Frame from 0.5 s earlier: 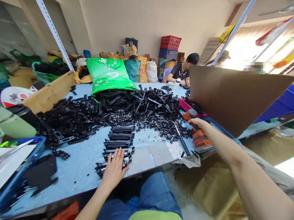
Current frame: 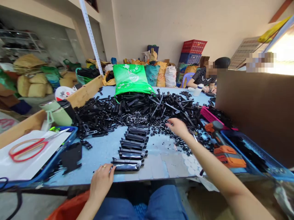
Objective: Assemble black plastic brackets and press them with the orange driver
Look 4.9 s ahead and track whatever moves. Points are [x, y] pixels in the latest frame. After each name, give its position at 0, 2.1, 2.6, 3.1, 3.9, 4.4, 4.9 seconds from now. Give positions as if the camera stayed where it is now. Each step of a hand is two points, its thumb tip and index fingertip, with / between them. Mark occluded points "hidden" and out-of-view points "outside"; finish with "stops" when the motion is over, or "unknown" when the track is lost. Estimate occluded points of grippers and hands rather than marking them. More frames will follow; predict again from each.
orange impact driver: [215, 129] [217, 129] [219, 139] [173, 150] [167, 149] [173, 149] [186, 146]
grey and orange battery pack: [225, 151] [222, 152] [213, 170] [155, 167] [153, 164] [151, 162] [154, 163]
right hand: [169, 126]/[170, 123] [209, 136]/[216, 137] [207, 147]/[209, 144] [157, 160]/[157, 151] [154, 161]/[151, 150] [161, 161]/[159, 153] [175, 152]/[174, 148]

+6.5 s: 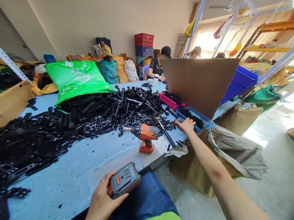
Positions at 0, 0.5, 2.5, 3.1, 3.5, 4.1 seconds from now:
orange impact driver: [146, 133] [146, 133] [145, 133] [138, 137] [147, 137] [152, 144]
grey and orange battery pack: [124, 180] [118, 182] [125, 159] [122, 163] [125, 162] [133, 162]
left hand: [123, 190]/[117, 173] [118, 191]/[110, 176] [117, 166]/[122, 146] [118, 176]/[114, 155] [130, 176]/[116, 164] [127, 177]/[132, 149]
right hand: [176, 122]/[187, 121] [177, 127]/[185, 121] [153, 143]/[152, 128] [135, 149]/[134, 143] [137, 147]/[136, 142] [144, 155]/[144, 148]

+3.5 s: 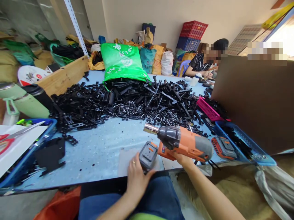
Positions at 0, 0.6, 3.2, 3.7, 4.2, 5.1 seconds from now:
orange impact driver: [184, 143] [188, 154] [238, 134] [237, 132] [235, 130] [235, 130]
grey and orange battery pack: [148, 156] [156, 159] [212, 149] [208, 146] [203, 143] [203, 143]
left hand: [153, 173]/[141, 154] [150, 172]/[159, 147] [115, 129]/[112, 122] unknown
right hand: [168, 148]/[166, 142] [173, 160]/[173, 152] [223, 138]/[228, 137] unknown

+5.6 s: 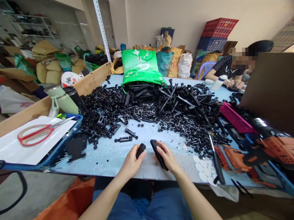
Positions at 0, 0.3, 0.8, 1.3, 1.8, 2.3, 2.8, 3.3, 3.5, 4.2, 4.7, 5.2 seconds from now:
long black bracket body: [159, 154] [160, 160] [160, 153] [161, 153] [156, 151] [146, 155] [143, 158] [142, 158] [142, 159] [139, 160] [144, 159] [148, 157]
black ball-end link: [141, 150] [144, 157] [146, 153] [147, 153] [148, 147] hidden hidden hidden hidden hidden hidden [139, 167]
thin black bracket arm: hidden hidden hidden hidden hidden hidden [160, 116] [166, 132] [166, 168] [167, 169] [170, 164] [170, 170]
left hand: [146, 152]/[145, 150] [148, 158]/[150, 149] [149, 154]/[152, 147] [147, 156]/[152, 145] [147, 151]/[152, 141] [143, 158]/[153, 151] [147, 161]/[150, 154] [151, 159]/[153, 154] [150, 160]/[154, 155] [156, 177]/[153, 159] [163, 174]/[158, 159] [150, 135]/[151, 133]
right hand: [157, 148]/[154, 142] [155, 158]/[151, 146] [157, 156]/[153, 143] [158, 157]/[155, 142] [153, 159]/[156, 141] [160, 116]/[159, 113] [165, 121]/[162, 119] [166, 138]/[169, 135] [166, 170]/[168, 166] [162, 172]/[165, 169] [168, 170]/[170, 166] [169, 136]/[168, 133]

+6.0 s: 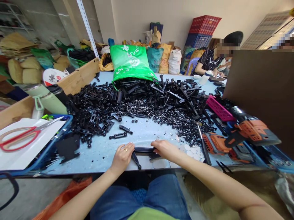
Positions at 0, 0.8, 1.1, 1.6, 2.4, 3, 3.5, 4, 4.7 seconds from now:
long black bracket body: [144, 150] [143, 153] [147, 150] [168, 175] [135, 128] [137, 132] [137, 132] [137, 132] hidden
black ball-end link: [136, 161] [142, 164] [143, 165] hidden hidden hidden hidden hidden hidden
thin black bracket arm: [156, 156] [158, 154] [159, 154] [177, 170] [137, 122] [137, 127] [137, 127] [137, 127] hidden
green woven sack: [131, 63] [131, 63] [131, 63] [131, 63] [131, 63] [127, 63] [129, 64] [134, 60] [136, 70]
left hand: [131, 151]/[136, 147] [155, 159]/[152, 150] [149, 157]/[149, 150] [151, 171]/[164, 158] [130, 131]/[128, 124] unknown
right hand: [155, 152]/[154, 150] [159, 158]/[153, 148] [160, 157]/[164, 149] unknown

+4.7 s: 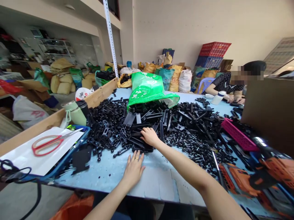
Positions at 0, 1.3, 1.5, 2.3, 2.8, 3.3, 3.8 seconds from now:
long black bracket body: hidden [165, 186] [163, 181] [162, 179] [155, 179] [155, 180] [160, 180]
black ball-end link: hidden [136, 170] [140, 170] [145, 172] [147, 171] [144, 169] [148, 170]
left hand: [143, 165]/[145, 154] [141, 172]/[139, 164] [140, 168]/[142, 165] [148, 174]/[151, 164] [148, 169]/[151, 160] [146, 172]/[144, 163] [147, 180]/[150, 169]
right hand: [141, 137]/[142, 133] [163, 179]/[155, 172] [158, 174]/[159, 162] [157, 171]/[151, 160] [153, 175]/[151, 159] [153, 165]/[151, 154] [153, 162]/[151, 155]

